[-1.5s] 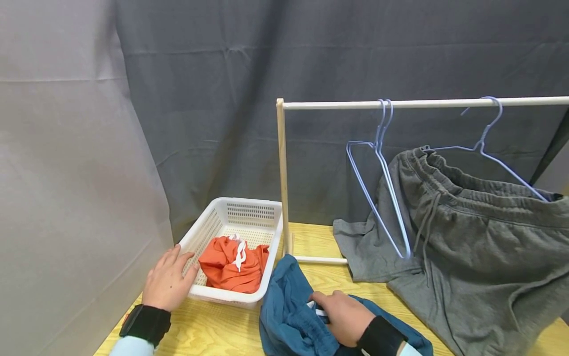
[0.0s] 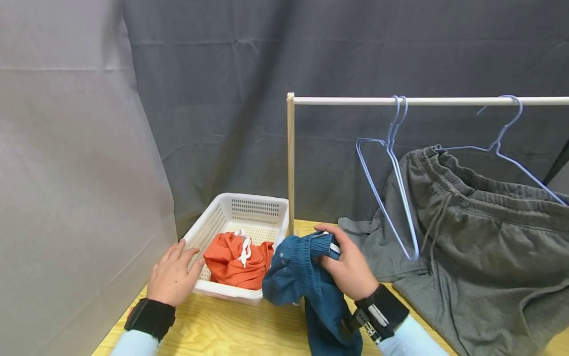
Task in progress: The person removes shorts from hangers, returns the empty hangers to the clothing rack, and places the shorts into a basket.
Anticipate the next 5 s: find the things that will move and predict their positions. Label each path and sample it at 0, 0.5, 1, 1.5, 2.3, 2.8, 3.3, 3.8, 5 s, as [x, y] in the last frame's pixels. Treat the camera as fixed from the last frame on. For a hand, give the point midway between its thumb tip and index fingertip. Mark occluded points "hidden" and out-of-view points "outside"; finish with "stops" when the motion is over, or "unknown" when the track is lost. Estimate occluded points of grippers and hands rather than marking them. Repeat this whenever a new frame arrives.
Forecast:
teal shorts: [309, 282] [295, 259] [276, 212] [262, 186] [240, 209] [235, 244] [234, 249] [249, 252] [249, 252]
right hand: [325, 240] [316, 215] [305, 171] [290, 146] [264, 174] [253, 209] [255, 222] [270, 227] [335, 259]

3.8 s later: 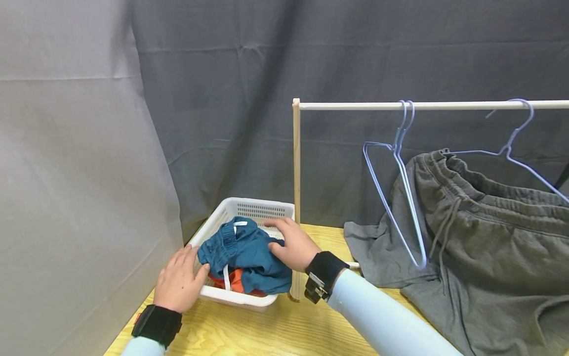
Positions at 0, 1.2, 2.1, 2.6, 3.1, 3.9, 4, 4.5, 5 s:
left hand: [213, 253] [215, 253] [221, 250] [255, 212] [289, 179] [311, 167] [310, 167] [308, 174] [308, 174]
right hand: [276, 232] [342, 265] [386, 283] [400, 290] [408, 288] [405, 289] [405, 290] [416, 282] [469, 254]

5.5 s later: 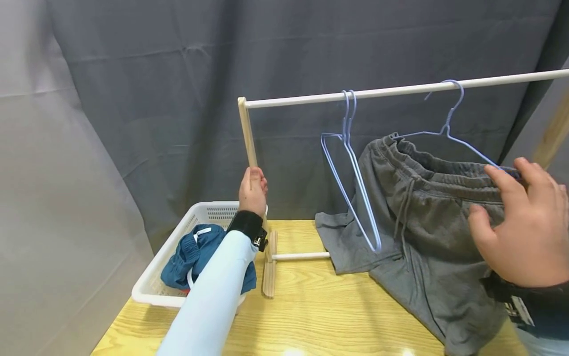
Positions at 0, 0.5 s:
gray shorts: [437, 232] [450, 232]
right hand: [492, 182] [514, 167]

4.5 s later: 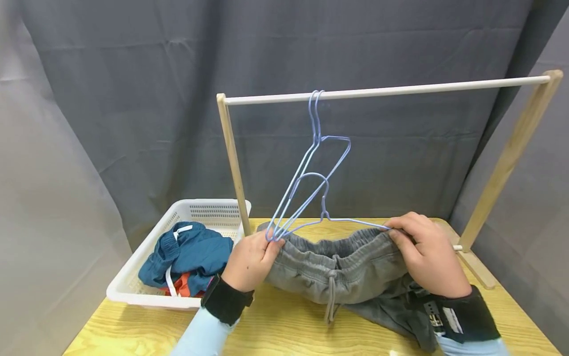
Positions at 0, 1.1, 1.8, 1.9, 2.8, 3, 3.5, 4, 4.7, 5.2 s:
gray shorts: [347, 275] [335, 274] [334, 271] [333, 272] [332, 281] [332, 281] [332, 283] [331, 287] [331, 295] [331, 297]
blue wire hanger: [325, 218] [295, 224] [279, 208] [280, 210] [293, 221] [293, 220] [297, 226] [298, 227] [300, 227] [308, 223]
left hand: [285, 245] [275, 237] [259, 233] [259, 233] [267, 238] [267, 237] [271, 238] [273, 238] [278, 237] [279, 240]
right hand: [392, 229] [391, 232] [397, 225] [391, 226] [371, 232] [372, 228] [384, 219] [387, 225] [401, 227] [420, 224]

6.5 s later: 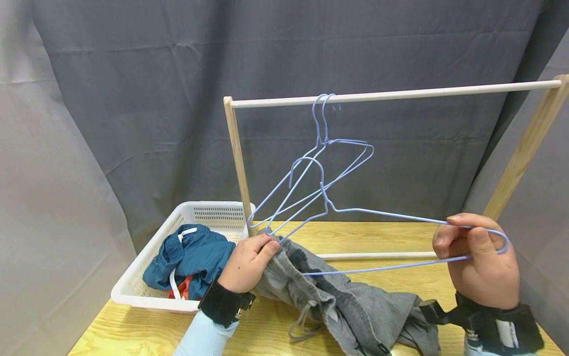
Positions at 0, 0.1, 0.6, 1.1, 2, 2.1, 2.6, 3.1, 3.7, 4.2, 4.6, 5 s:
gray shorts: [342, 305] [343, 303] [348, 304] [344, 304] [352, 306] [354, 305] [352, 299] [332, 297] stops
blue wire hanger: [336, 218] [344, 215] [357, 209] [394, 192] [451, 142] [449, 141] [441, 141] [438, 147] [426, 148] stops
left hand: [287, 243] [286, 241] [286, 239] [287, 241] [295, 248] [294, 248] [294, 247] [293, 248] [291, 245] [279, 238] [253, 235] [211, 237]
right hand: [467, 225] [473, 224] [494, 224] [546, 220] [555, 212] [551, 209] [517, 199] [501, 201] [506, 209] [413, 223] [400, 231] [394, 232]

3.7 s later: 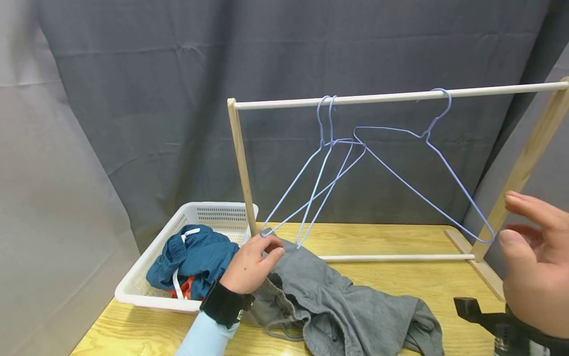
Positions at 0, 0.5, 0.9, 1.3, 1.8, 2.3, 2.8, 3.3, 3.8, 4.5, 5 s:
left hand: [293, 246] [280, 239] [255, 236] [213, 238] [185, 247] [168, 253] [168, 256] stops
right hand: [510, 213] [415, 226] [402, 234] [397, 235] [396, 236] [394, 238] [376, 245] [345, 260] [321, 280] [315, 290] [317, 293]

